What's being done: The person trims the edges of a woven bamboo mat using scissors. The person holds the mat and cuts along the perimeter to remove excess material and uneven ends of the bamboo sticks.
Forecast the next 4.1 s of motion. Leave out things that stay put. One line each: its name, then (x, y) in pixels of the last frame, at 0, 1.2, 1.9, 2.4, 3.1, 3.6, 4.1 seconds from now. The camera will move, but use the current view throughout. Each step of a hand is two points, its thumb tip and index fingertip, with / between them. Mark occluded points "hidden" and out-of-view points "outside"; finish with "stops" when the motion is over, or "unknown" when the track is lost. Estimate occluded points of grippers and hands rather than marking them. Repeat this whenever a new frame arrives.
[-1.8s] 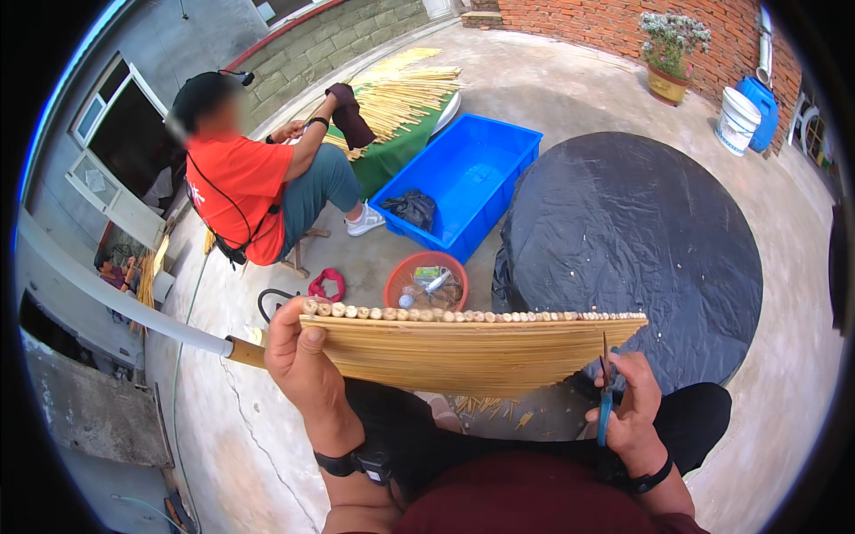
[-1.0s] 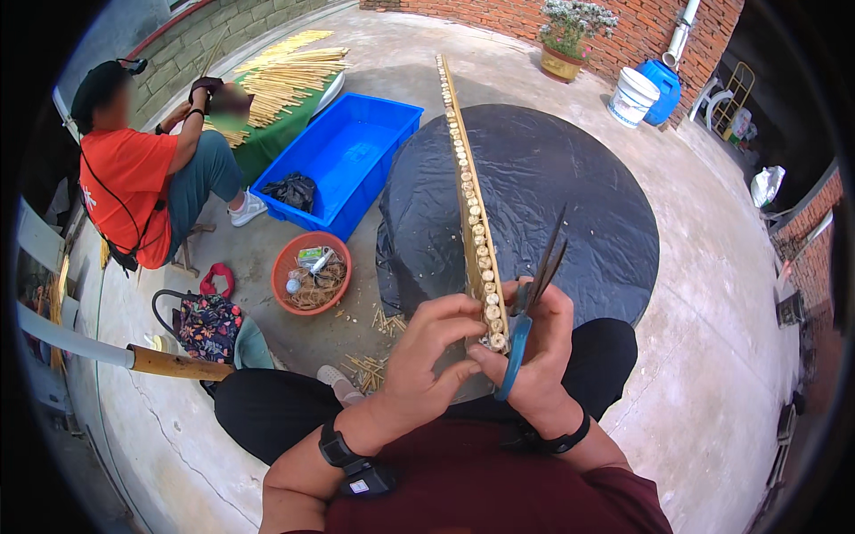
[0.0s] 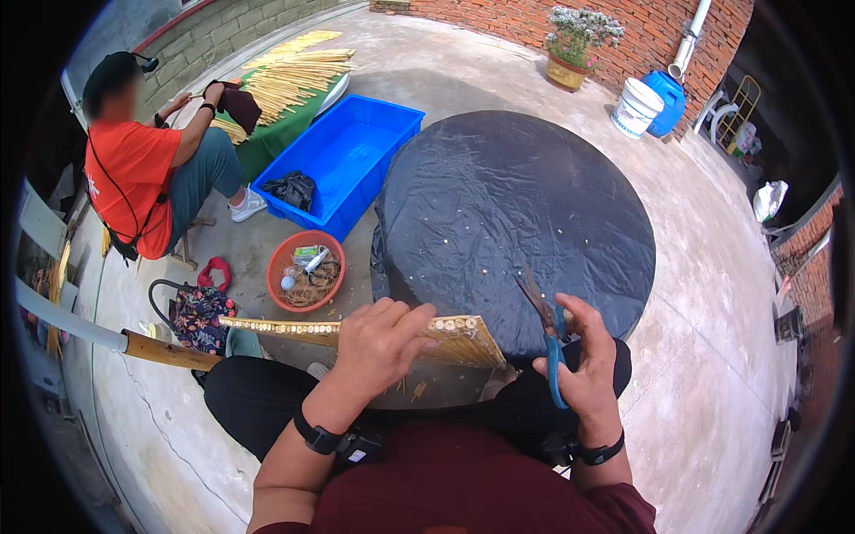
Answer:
blue-handled scissors: (552, 331) (512, 351) (518, 356) (526, 354) (508, 338) (517, 343) (526, 339)
left hand: (430, 342)/(428, 316) (439, 334)/(447, 306) (439, 335)/(447, 308) (442, 338)/(448, 314) stops
right hand: (534, 359)/(561, 302) (523, 380)/(528, 347) (526, 383)/(530, 350) (537, 381)/(537, 348) (520, 367)/(522, 332) (533, 371)/(529, 338) (546, 362)/(539, 333)

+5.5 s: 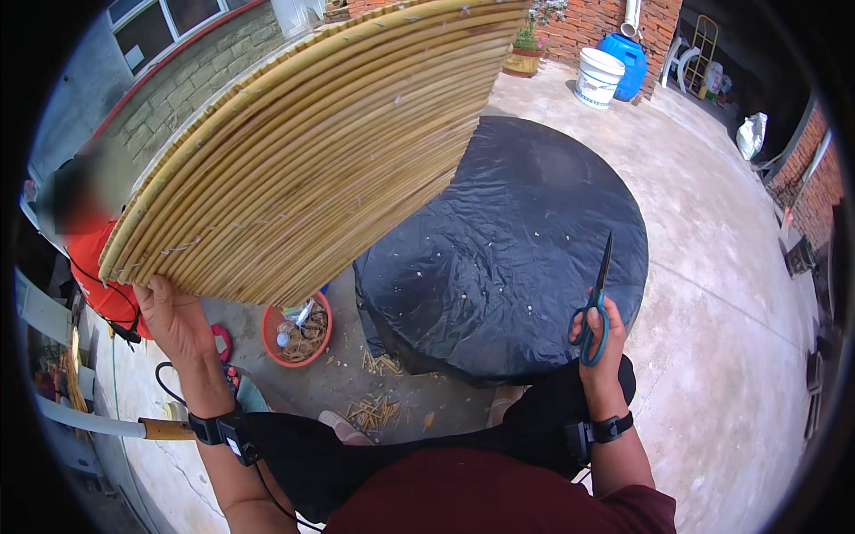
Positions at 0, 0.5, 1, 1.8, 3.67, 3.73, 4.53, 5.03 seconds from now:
woven bamboo mat: (321, 160) (443, 253) (441, 254) (436, 253) (441, 259) (442, 258) (433, 233) (358, 246)
blue-handled scissors: (596, 302) (629, 313) (582, 298) stops
left hand: (162, 280)/(161, 252) (371, 351)/(374, 337) (394, 345)/(381, 331) (446, 330)/(437, 296) (375, 341)/(378, 338) (376, 342)/(381, 338) (349, 335)/(348, 307) (286, 342)/(295, 313)
right hand: (588, 309)/(589, 293) (624, 318)/(629, 306) (587, 315)/(594, 296) (513, 295)/(524, 262) (556, 279)/(553, 276) (556, 281)/(552, 282) (543, 250)/(532, 267) (512, 227)/(503, 244)

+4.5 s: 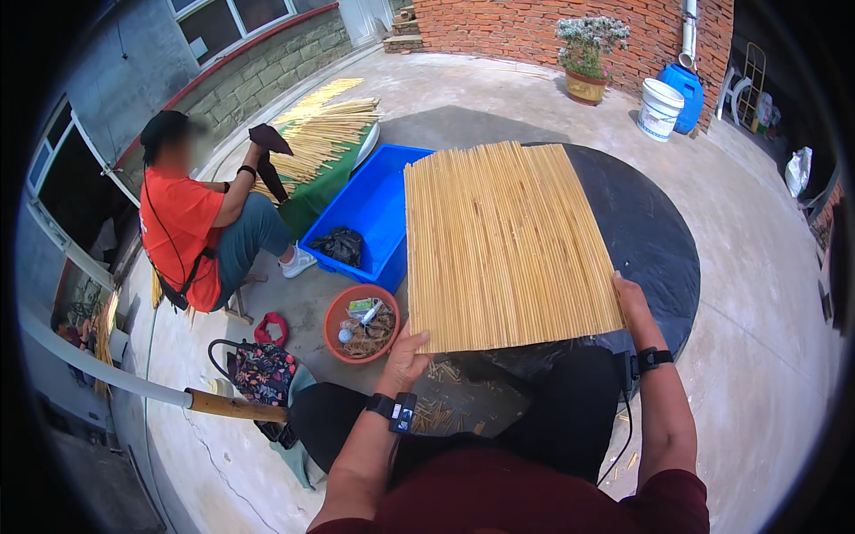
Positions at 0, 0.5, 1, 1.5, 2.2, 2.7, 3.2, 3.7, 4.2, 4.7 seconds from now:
woven bamboo mat: (505, 247) (438, 255) (445, 241) (451, 195) (456, 208) (452, 231) (459, 297) (499, 314) stops
blue-handled scissors: (639, 317) (639, 317) (639, 317) (639, 317) (639, 317) (638, 315) (637, 313) (640, 320) (638, 321) (629, 285)
left hand: (421, 335)/(421, 309) (363, 334)/(371, 308) (373, 337)/(367, 308) (389, 318)/(382, 288) (383, 311)/(379, 286) (344, 307)/(355, 284) (408, 347)/(415, 338) (428, 341)/(429, 339) (419, 376)/(426, 377) (430, 364)/(434, 357)
right hand: (606, 272)/(594, 287) (584, 248)/(574, 263) (632, 234)/(592, 240) (552, 273)/(544, 262) (565, 262)/(542, 257) (594, 279)/(574, 277) (636, 335)/(639, 325) (637, 345)/(653, 322) (639, 339)/(651, 323) (624, 290)/(627, 293)

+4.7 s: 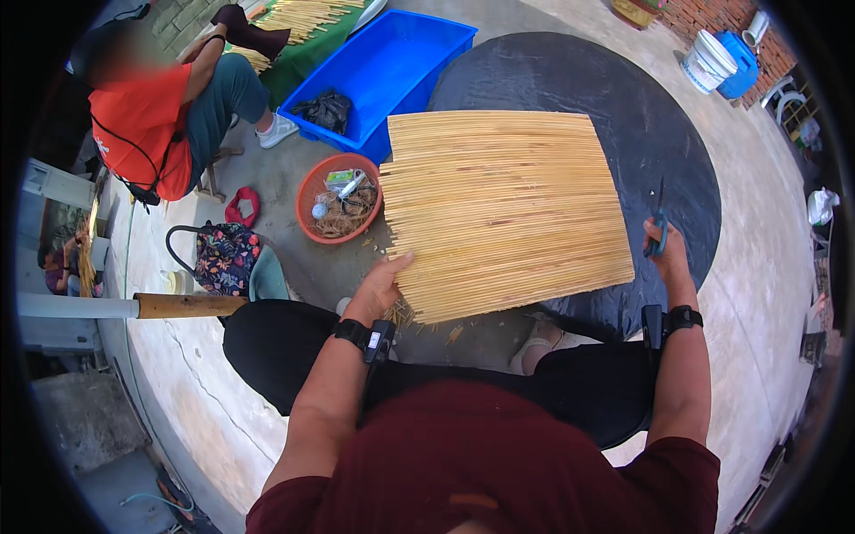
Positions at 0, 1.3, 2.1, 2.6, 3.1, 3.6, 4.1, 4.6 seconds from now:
woven bamboo mat: (508, 211) (505, 169) (503, 197) (498, 198) (501, 185) stops
blue-handled scissors: (657, 223) hidden (649, 156) (504, 331) (493, 334) stops
left hand: (413, 257)/(420, 248) (382, 252)/(389, 231) (419, 290)/(423, 292) (439, 306)/(440, 311) (455, 290)/(458, 299) (455, 290)/(459, 299) stops
right hand: (649, 226)/(650, 230) (666, 219)/(667, 220) (642, 158)/(633, 165) (492, 353)/(504, 347) (488, 351)/(494, 352) (486, 346)/(492, 348) (490, 348)/(493, 351) (492, 348)/(499, 348)

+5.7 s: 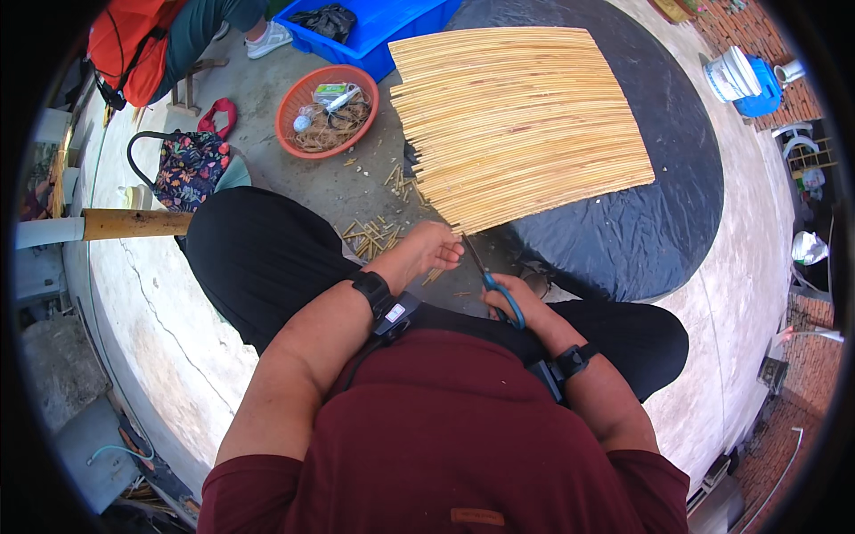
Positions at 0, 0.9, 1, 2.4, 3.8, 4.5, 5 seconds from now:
blue-handled scissors: (486, 276) (483, 271) (481, 266) (474, 257) (476, 258) stops
left hand: (458, 234)/(458, 238) (450, 231)/(449, 230) (446, 225)/(445, 227) (439, 213)/(441, 215) (444, 213)/(446, 216) stops
right hand: (483, 297)/(484, 297) (481, 290)/(486, 292) (477, 284)/(483, 286) (469, 275)/(471, 277) (471, 278)/(473, 278) stops

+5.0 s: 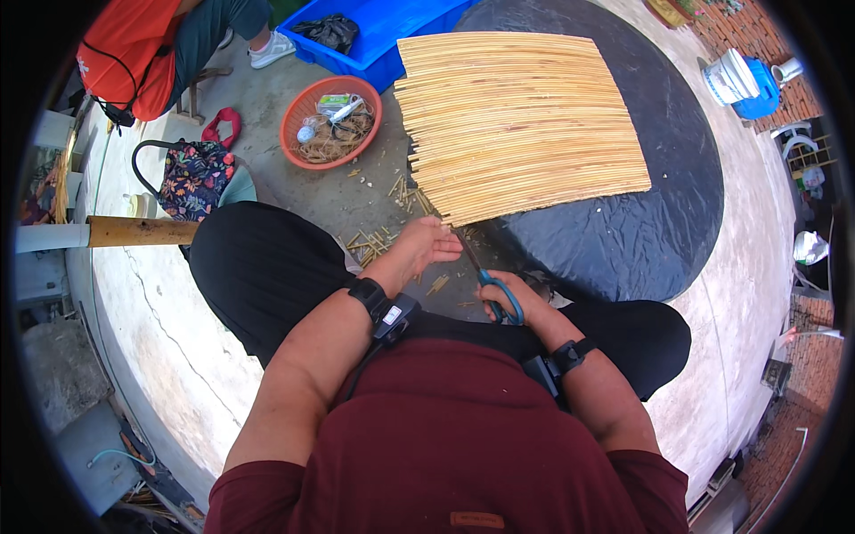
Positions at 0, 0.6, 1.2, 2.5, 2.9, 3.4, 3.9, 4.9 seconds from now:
blue-handled scissors: (482, 274) (484, 268) (544, 244) (603, 269) (580, 278) (521, 337) (552, 309) (588, 281)
metal thimble ring: hidden hidden (508, 277) (526, 272) (502, 256) (498, 269) (449, 203) (546, 202)
left hand: (449, 228)/(450, 230) (448, 228)/(447, 229) (464, 246)/(467, 244) (523, 297)/(529, 259) (497, 273)/(500, 244) (495, 277)/(509, 256) (455, 209)/(459, 190) (543, 213)/(539, 196)
right hand: (477, 291)/(479, 293) (477, 287)/(479, 286) (556, 265)/(520, 279) (632, 301)/(586, 331) (604, 321)/(530, 333) (499, 344)/(488, 309) (528, 314)/(519, 284) (562, 299)/(549, 283)

